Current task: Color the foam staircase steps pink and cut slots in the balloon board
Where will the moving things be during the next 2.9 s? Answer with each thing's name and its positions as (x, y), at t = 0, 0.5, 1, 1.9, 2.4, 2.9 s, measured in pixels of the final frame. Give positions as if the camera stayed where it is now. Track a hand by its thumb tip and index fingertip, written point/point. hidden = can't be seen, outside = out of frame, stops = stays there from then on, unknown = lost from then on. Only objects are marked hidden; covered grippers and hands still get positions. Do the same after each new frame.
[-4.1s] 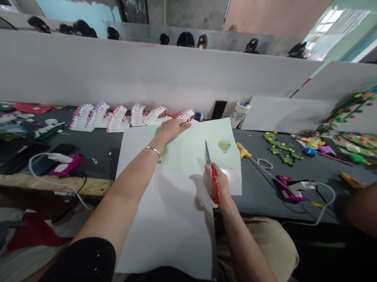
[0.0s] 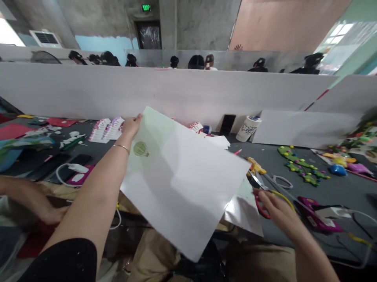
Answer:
large white and green balloon board: (180, 179) (236, 171) (236, 79) (149, 83) (148, 81) (153, 81)
left hand: (141, 116)/(140, 126) (159, 126)/(159, 130) (164, 155)/(166, 161) (160, 164)/(163, 167) (154, 133)/(154, 130) unknown
right hand: (255, 193)/(249, 193) (267, 211)/(250, 204) (270, 137)/(268, 134) (174, 103)/(176, 105) (179, 100)/(180, 105) (187, 97)/(187, 103)

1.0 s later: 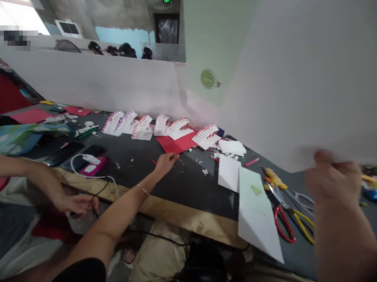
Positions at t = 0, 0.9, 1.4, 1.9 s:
large white and green balloon board: (277, 78) (168, 76) (168, 74) (173, 75)
left hand: (178, 154)/(179, 161) (172, 163)/(174, 166) (167, 129)/(168, 127) unknown
right hand: (313, 151)/(308, 146) (192, 100)/(193, 102) (198, 98)/(198, 103) (206, 95)/(206, 101)

